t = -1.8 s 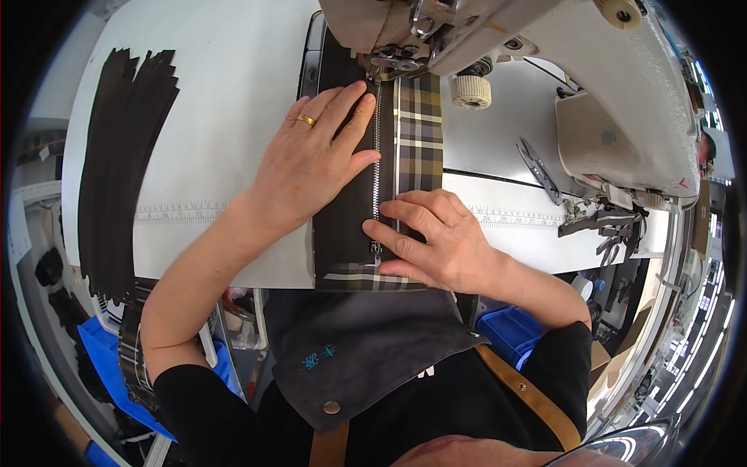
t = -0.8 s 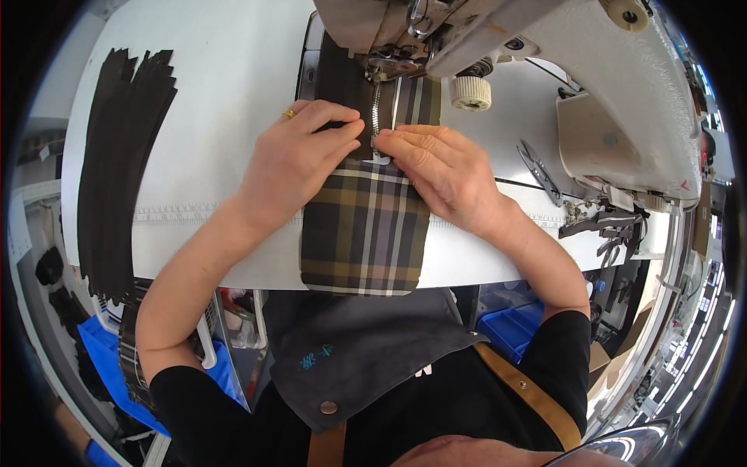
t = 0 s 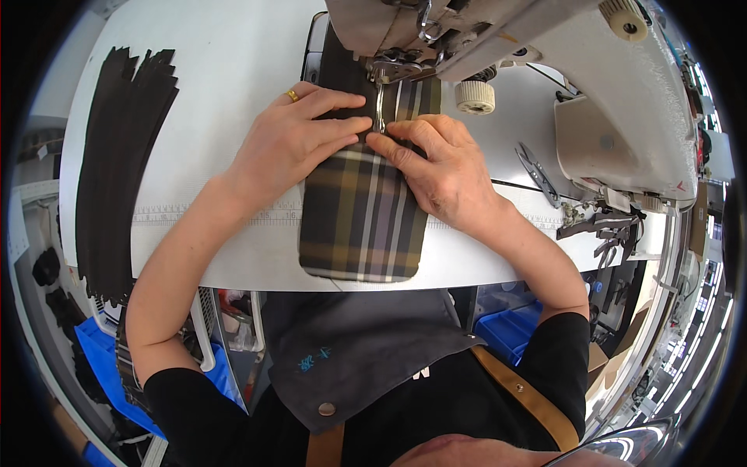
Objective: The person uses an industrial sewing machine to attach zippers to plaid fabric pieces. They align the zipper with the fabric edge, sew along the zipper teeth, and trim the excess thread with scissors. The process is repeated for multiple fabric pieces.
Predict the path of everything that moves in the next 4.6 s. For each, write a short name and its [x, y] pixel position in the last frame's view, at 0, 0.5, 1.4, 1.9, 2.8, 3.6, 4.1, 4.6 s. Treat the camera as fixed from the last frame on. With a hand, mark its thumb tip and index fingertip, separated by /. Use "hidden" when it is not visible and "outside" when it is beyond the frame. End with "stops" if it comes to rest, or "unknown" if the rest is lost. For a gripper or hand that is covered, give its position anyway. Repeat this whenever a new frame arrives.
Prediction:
plaid fabric panel with zipper: [368, 173] [364, 160] [370, 152] [370, 151] [365, 159] [364, 160] [365, 160] [357, 128]
left hand: [345, 140]/[363, 120] [350, 113]/[362, 98] [350, 103]/[367, 94] [351, 104]/[368, 94] [352, 108]/[357, 91] [355, 101]/[359, 89] [358, 99]/[362, 87] [358, 87]/[362, 81]
right hand: [401, 164]/[376, 139] [407, 136]/[372, 111] [408, 80]/[400, 89] [415, 78]/[406, 92] [381, 115]/[380, 101] [382, 108]/[388, 100] [385, 103]/[389, 96] [362, 173]/[366, 155]

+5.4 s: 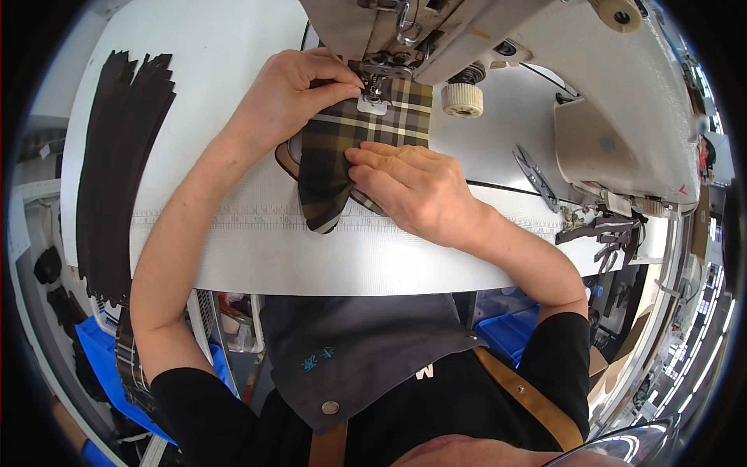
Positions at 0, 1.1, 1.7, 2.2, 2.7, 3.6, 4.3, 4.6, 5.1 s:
plaid fabric panel with zipper: [356, 134] [364, 160] [358, 157] [359, 152] [360, 146] [362, 143] [367, 143] [367, 139] [365, 132]
left hand: [352, 87]/[353, 85] [343, 112]/[356, 100] [342, 103]/[355, 95] [333, 96]/[356, 89] [329, 94]/[353, 87] [329, 94]/[350, 89] [327, 91]/[353, 86] [329, 87]/[355, 86] [304, 36]/[314, 30]
right hand: [370, 186]/[367, 172] [402, 114]/[378, 93] [404, 125]/[373, 100] [404, 117]/[375, 95] [408, 107]/[385, 92] [689, 207]/[682, 192] [703, 188]/[693, 181] [680, 213]/[675, 197] [518, 173]/[523, 152]

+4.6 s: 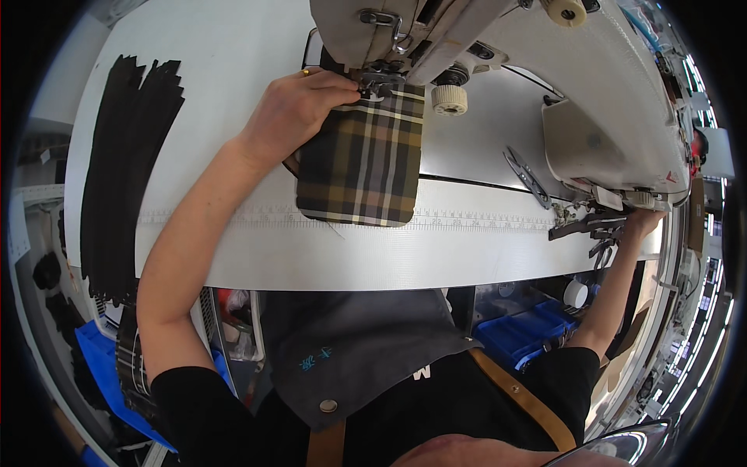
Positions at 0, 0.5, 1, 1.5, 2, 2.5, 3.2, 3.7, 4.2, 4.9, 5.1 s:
plaid fabric panel with zipper: [363, 145] [361, 138] [349, 114] [231, 185] [354, 189] [369, 198] [363, 188] [359, 193] stops
left hand: [327, 96]/[351, 94] [303, 48]/[312, 42] [299, 5]/[295, 3] [186, 279]/[204, 254] [360, 287]/[391, 244] [323, 171]/[333, 148] [337, 132]/[352, 106] [341, 126]/[350, 104] [347, 135]/[353, 111] [356, 146]/[359, 117] [356, 146]/[358, 117]
right hand: [672, 204]/[666, 189] [507, 171]/[510, 151] [387, 146]/[395, 118] [392, 136]/[402, 108] [390, 104]/[398, 84] [379, 176]/[368, 164] [385, 173]/[378, 156] [391, 142]/[382, 128] [390, 131]/[378, 120] [395, 142]/[383, 123] [391, 143]/[382, 124]

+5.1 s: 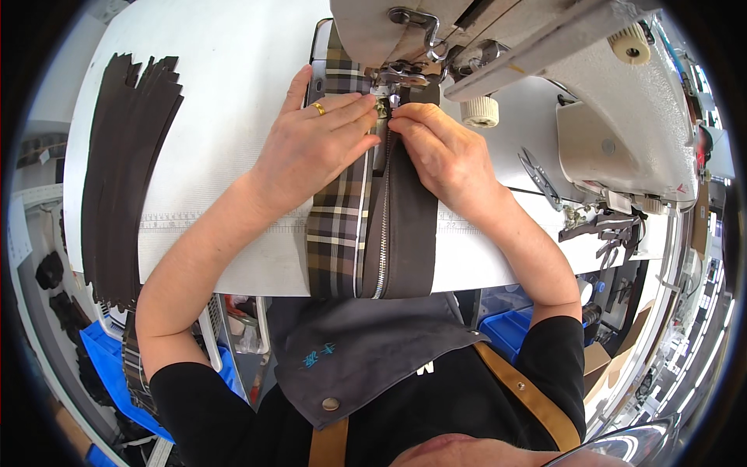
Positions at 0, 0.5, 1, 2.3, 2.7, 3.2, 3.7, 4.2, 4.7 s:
plaid fabric panel with zipper: [373, 193] [378, 192] [374, 198] [373, 174] [371, 174] [372, 185] [373, 189] stops
dark brown fabric strip: hidden hidden hidden hidden [131, 194] [125, 174] [131, 173] [210, 269] [281, 285]
left hand: [368, 144]/[371, 114] [355, 218]/[360, 191] [350, 169]/[365, 149] [359, 160]/[365, 129] [154, 135]/[147, 124] [147, 129]/[144, 116] [152, 123]/[141, 113] [239, 257]/[243, 236] [261, 275]/[283, 259]
right hand: [406, 142]/[396, 122] [399, 141]/[397, 126] [382, 154]/[382, 125] [395, 147]/[389, 120] [395, 145]/[389, 119] [385, 143]/[384, 121] stops

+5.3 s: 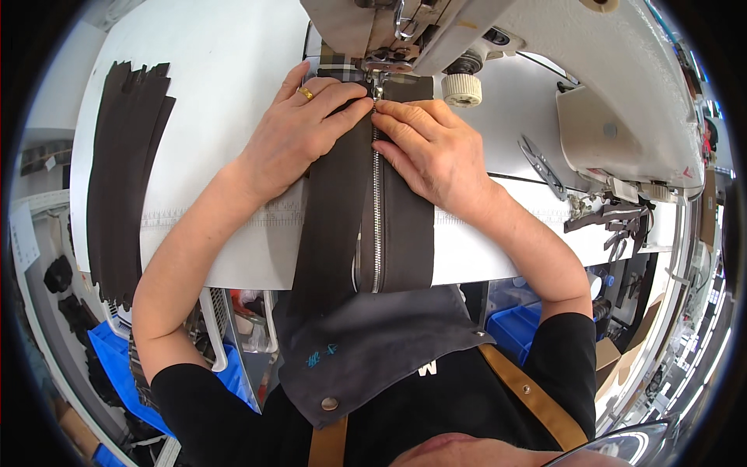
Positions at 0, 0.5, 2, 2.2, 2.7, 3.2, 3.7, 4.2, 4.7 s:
left hand: [336, 125]/[362, 102] [333, 128]/[360, 108] [337, 141]/[370, 102] [338, 143]/[376, 102] [338, 145]/[372, 104] [346, 146]/[374, 104] stops
right hand: [382, 146]/[382, 116] [381, 150]/[381, 119] [551, 167]/[587, 115] [712, 157]/[714, 158] [688, 193]/[690, 175] [394, 89]/[404, 83] [404, 72]/[397, 78] [386, 88]/[385, 76] [385, 94]/[390, 85]

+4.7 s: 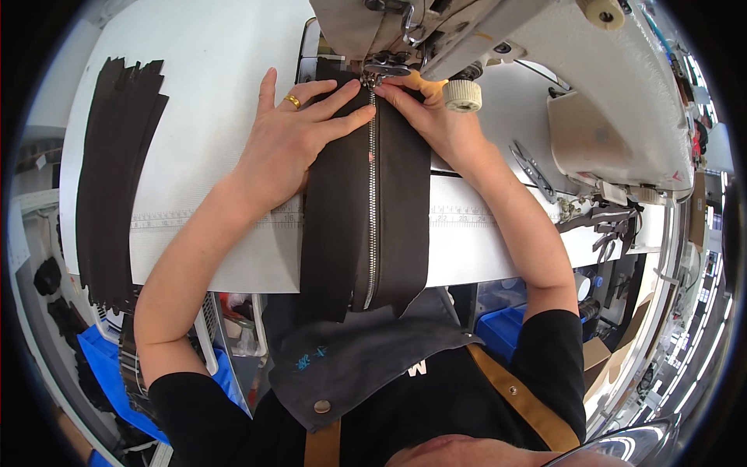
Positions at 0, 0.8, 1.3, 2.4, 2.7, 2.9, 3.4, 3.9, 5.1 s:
dark brown fabric strip: [334, 198] [335, 198] [334, 198] [344, 207] [339, 208] [342, 209] [341, 215] [344, 214] [338, 210]
left hand: [342, 148]/[366, 112] [321, 127]/[369, 101] [331, 125]/[372, 99] [326, 295]/[336, 262] [328, 285]/[336, 263] [330, 286]/[338, 267] [334, 297]/[341, 277] [333, 295]/[342, 277] [325, 260]/[338, 252]
right hand: [380, 98]/[384, 88] [417, 106]/[385, 75] [425, 133]/[415, 115] [423, 285]/[387, 265] [427, 287]/[394, 268] [393, 270]/[383, 240] [383, 271]/[370, 247] [382, 278]/[368, 250] [383, 289]/[368, 268]

